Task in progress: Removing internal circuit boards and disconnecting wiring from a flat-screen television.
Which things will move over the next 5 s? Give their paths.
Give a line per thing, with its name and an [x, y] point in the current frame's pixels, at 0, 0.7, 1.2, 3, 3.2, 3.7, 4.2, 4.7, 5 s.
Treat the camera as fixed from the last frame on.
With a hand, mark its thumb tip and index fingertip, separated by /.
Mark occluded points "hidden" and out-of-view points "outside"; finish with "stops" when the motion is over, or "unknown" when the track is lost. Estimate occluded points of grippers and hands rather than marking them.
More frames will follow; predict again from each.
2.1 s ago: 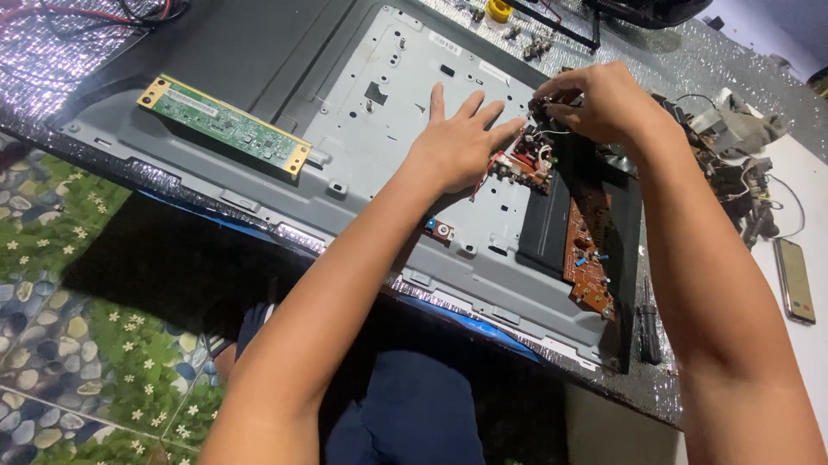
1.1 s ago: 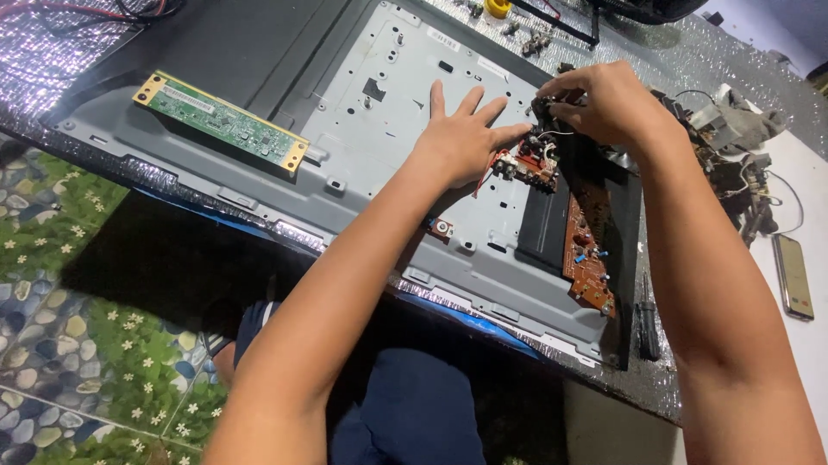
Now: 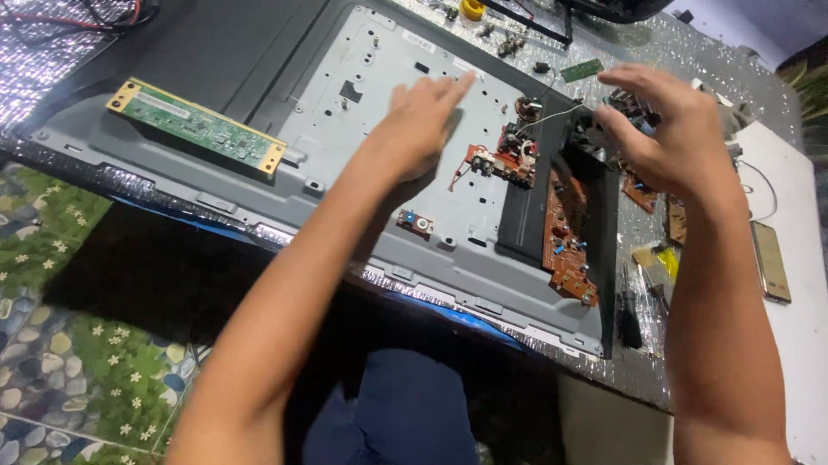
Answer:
circuit board with two aluminium heat sinks: hidden [676, 129] [676, 129] [676, 129] [676, 129] [677, 134] [740, 126] [793, 140] [807, 141]
left hand: [458, 111]/[472, 72] [201, 378]/[208, 351] [241, 385]/[234, 370] unknown
right hand: [601, 114]/[606, 78] [596, 170]/[608, 136] [607, 178]/[605, 159] [701, 312]/[718, 293] [703, 238]/[715, 220] [684, 116]/[720, 125] [794, 116]/[775, 127] outside/[808, 167] outside/[821, 160]

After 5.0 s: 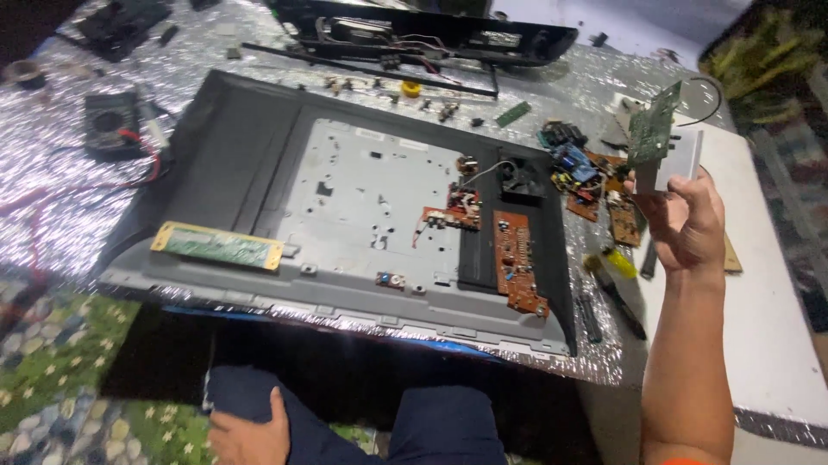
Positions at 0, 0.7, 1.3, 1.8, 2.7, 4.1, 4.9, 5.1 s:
circuit board with two aluminium heat sinks: [664, 138] [326, 106] [324, 132] [343, 132] [342, 130] [323, 128] stops
right hand: [679, 183]/[671, 154] [311, 121]/[347, 100] [332, 172]/[335, 155] [359, 164]/[353, 160] [346, 167]/[349, 102] [298, 101]/[297, 102] [329, 124]/[297, 108] [326, 122]/[297, 105]

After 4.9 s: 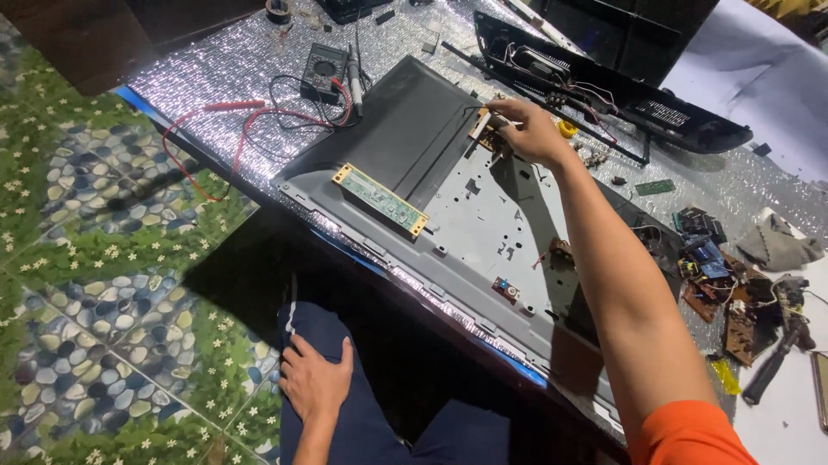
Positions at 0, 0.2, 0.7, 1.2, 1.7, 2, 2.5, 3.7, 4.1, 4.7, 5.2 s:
tan circuit board with yellow parts and white cable: [789, 293] [789, 293] [789, 293] [789, 293] [789, 293] [789, 293] [789, 293] [795, 300] [810, 308] outside outside
left hand: [346, 341]/[292, 340] [346, 340]/[293, 340] [347, 342]/[293, 341] [346, 341]/[292, 340] [346, 341]/[292, 340] [347, 341]/[293, 340] [343, 345]/[289, 342] [325, 341]/[281, 347] [328, 339]/[286, 348] [327, 345]/[282, 352] [330, 346]/[283, 352]
right hand: [508, 132]/[487, 109] [505, 129]/[487, 106] [505, 113]/[500, 109] [505, 111]/[501, 110] [509, 113]/[503, 110] [506, 115]/[501, 112] [520, 112]/[518, 100] [796, 324]/[795, 322] outside outside outside

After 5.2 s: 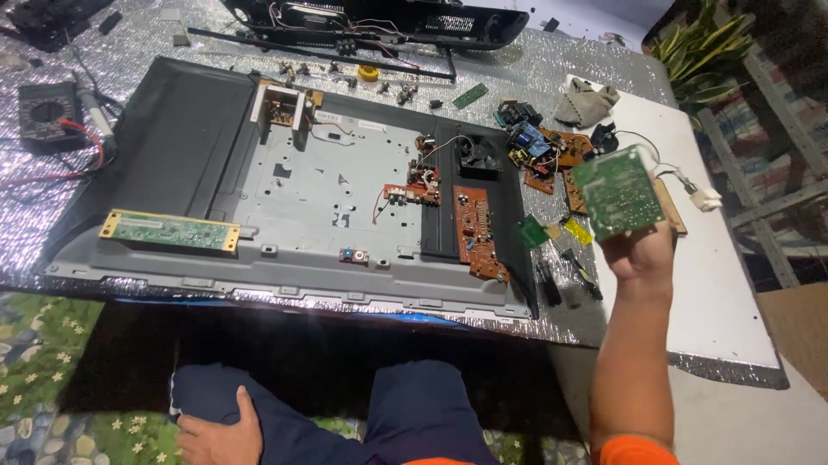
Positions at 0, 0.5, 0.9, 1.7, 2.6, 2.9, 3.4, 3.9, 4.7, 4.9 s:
tan circuit board with yellow parts and white cable: [617, 194] [535, 304] [362, 435] [346, 446] [352, 384] [350, 408] [351, 395] [348, 329] [312, 60] [307, 65]
left hand: [240, 389]/[189, 422] [256, 406]/[228, 398] [298, 401]/[353, 398] [300, 406]/[330, 419] [322, 353]/[361, 370] [339, 367]/[352, 389] [321, 382]/[342, 404] [346, 382]/[358, 391] [238, 412]/[246, 418] [240, 437]/[243, 432]
right hand: [644, 181]/[641, 162] [588, 270]/[555, 279] [375, 392]/[369, 426] [362, 454]/[347, 433] [380, 402]/[364, 395] [377, 445]/[352, 385] [374, 429]/[362, 357] [394, 333]/[376, 279] [356, 68]/[373, 47] [341, 73]/[364, 59]

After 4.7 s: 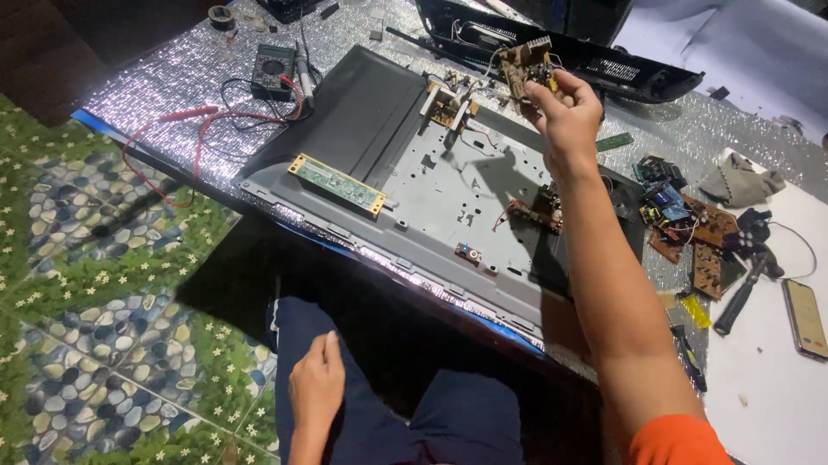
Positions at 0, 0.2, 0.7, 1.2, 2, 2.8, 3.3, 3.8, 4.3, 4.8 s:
tan circuit board with yellow parts and white cable: [528, 71] [510, 76] [497, 86] [464, 114] [387, 303] [424, 252] [423, 169] [417, 161] [406, 164] [409, 163]
left hand: [333, 341]/[334, 350] [319, 365]/[321, 363] [319, 360]/[319, 360] [298, 355]/[300, 344] [368, 293]/[398, 298] [408, 276]/[433, 279] [379, 260]/[401, 259] [328, 330]/[334, 332] [313, 349]/[319, 344] [312, 349]/[319, 344]
right hand: [535, 87]/[552, 73] [513, 89]/[532, 81] [494, 101]/[520, 91] [477, 122]/[474, 77] [438, 292]/[445, 266] [452, 202]/[461, 178] [452, 140]/[461, 116] [447, 140]/[452, 120] [419, 165]/[437, 140] [424, 159]/[441, 146]

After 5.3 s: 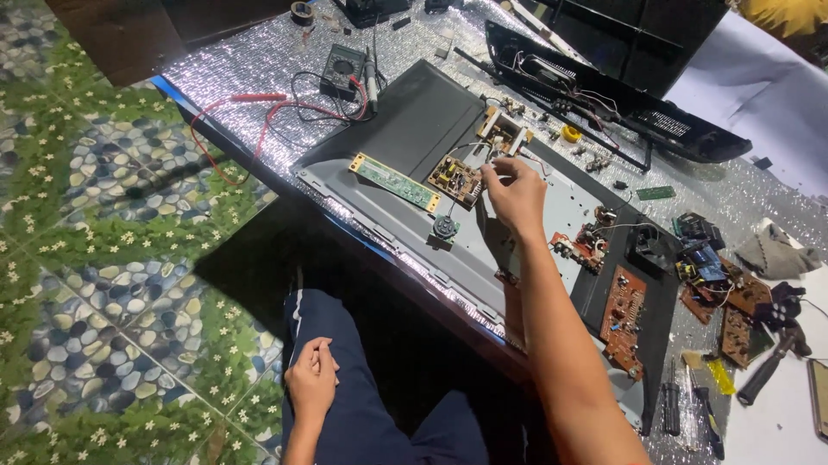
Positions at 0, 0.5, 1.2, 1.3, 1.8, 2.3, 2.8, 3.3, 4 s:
tan circuit board with yellow parts and white cable: [457, 181] [459, 182] [431, 305] [429, 334] [456, 353] [455, 365] [435, 375] [440, 419] [431, 366]
left hand: [325, 348]/[332, 344] [325, 353]/[331, 348] [386, 332]/[377, 265] [419, 356]/[414, 269] [434, 350]/[450, 345] [439, 351]/[450, 353] [405, 334]/[433, 352] [451, 360]/[454, 396] [396, 321]/[423, 345]
right hand: [487, 169]/[495, 164] [488, 161]/[486, 158] [477, 278]/[473, 270] [459, 308]/[454, 298] [474, 302]/[458, 317] [457, 317]/[437, 306] [494, 303]/[484, 273] [520, 344]/[534, 325] [490, 288]/[482, 269]

